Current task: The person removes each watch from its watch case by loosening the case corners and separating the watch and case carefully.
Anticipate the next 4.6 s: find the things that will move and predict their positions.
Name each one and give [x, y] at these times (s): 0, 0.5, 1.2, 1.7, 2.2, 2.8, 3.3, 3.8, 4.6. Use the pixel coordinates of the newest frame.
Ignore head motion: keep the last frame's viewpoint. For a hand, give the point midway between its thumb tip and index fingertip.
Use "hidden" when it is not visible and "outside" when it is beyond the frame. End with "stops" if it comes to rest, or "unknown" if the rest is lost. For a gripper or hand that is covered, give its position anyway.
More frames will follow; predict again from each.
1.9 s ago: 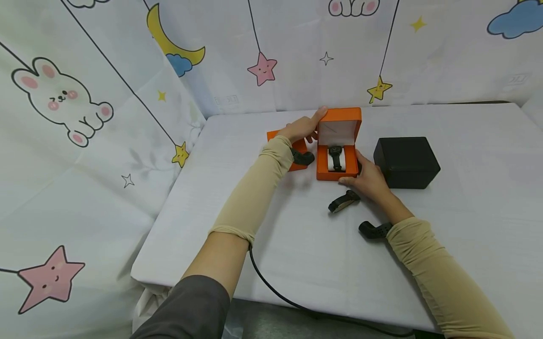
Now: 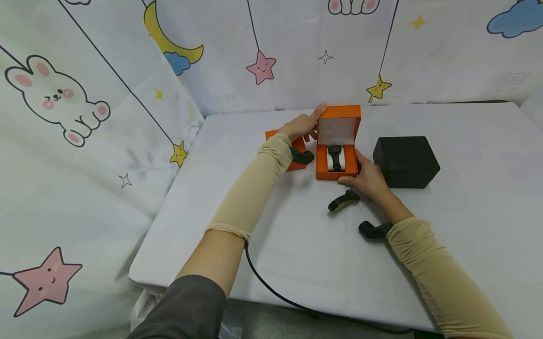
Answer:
left hand: [324, 119] [324, 118] [325, 116] [324, 116] [324, 118] [327, 102] [344, 146] [341, 155] [341, 156]

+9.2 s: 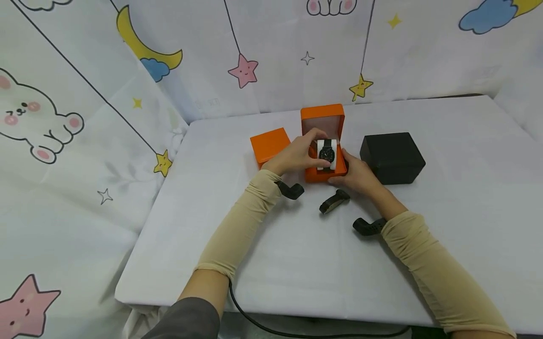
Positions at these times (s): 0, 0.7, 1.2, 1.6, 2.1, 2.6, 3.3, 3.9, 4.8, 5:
black round-faced watch: [327, 155] [325, 159] [324, 157] [324, 149] [324, 147] [328, 149] [330, 153] [329, 159] [327, 136] [324, 130]
white watch cushion: [327, 154] [325, 159] [323, 157] [323, 151] [324, 150] [327, 153] [327, 156] [326, 160] [324, 142] [321, 136]
left hand: [331, 150] [330, 154] [329, 154] [326, 145] [326, 142] [325, 146] [327, 149] [328, 153] [322, 133] [320, 130]
right hand: [338, 163] [338, 165] [341, 150] [336, 138] [335, 141] [336, 143] [338, 146] [340, 153] [335, 136] [333, 137]

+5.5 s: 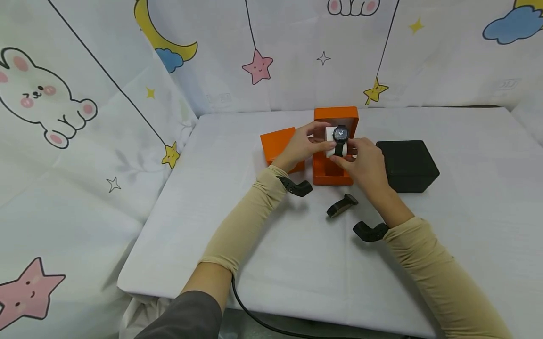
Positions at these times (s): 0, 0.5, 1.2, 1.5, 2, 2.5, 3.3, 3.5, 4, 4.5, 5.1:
black round-faced watch: [340, 134] [339, 132] [337, 134] [338, 140] [339, 151] [339, 157] [338, 162] [339, 161] stops
white watch cushion: [336, 141] [334, 140] [332, 140] [333, 147] [333, 153] stops
left hand: [334, 134] [333, 133] [332, 132] [332, 136] [334, 144] stops
right hand: [340, 150] [341, 147] [339, 149] [356, 138] [349, 144] [349, 151] [351, 155] [351, 153] [349, 146] [352, 150] [352, 151]

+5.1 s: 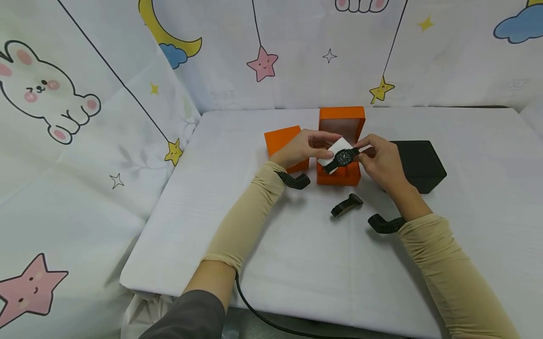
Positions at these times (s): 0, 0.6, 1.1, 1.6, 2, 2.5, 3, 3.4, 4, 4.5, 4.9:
white watch cushion: [337, 155] [337, 153] [337, 151] [338, 149] [338, 149] [338, 150] [338, 148] stops
left hand: [338, 146] [338, 145] [337, 141] [337, 140] [337, 141] [337, 141] [339, 138] stops
right hand: [358, 150] [358, 148] [358, 141] [361, 139] [361, 140] [360, 142] stops

